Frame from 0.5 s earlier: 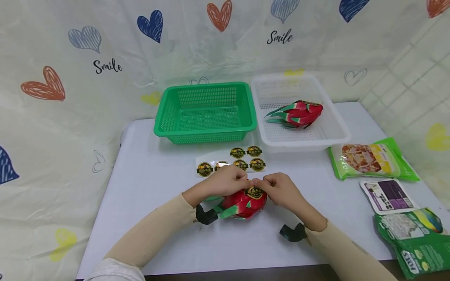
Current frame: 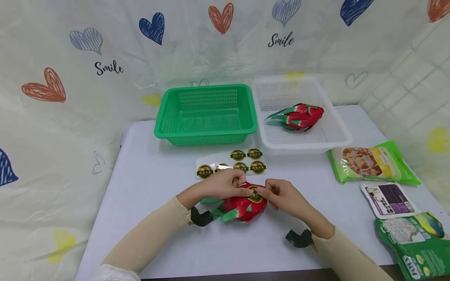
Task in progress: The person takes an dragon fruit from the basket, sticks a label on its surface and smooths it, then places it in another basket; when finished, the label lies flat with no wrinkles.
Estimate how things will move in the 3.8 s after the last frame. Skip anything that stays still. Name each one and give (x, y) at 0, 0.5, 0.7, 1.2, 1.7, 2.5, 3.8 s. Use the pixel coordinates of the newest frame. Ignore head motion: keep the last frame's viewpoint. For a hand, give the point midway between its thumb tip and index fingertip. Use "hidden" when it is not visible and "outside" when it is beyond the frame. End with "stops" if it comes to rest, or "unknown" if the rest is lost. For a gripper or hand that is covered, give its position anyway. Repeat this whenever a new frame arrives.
red dragon fruit with green tips: (245, 205) (245, 207) (245, 206) (241, 208) (239, 208) (295, 157) (296, 134)
left hand: (250, 191) (250, 195) (250, 191) (259, 129) (265, 127) (263, 124) (261, 124)
right hand: (269, 196) (273, 202) (273, 201) (247, 206) (244, 209) (303, 153) (306, 134)

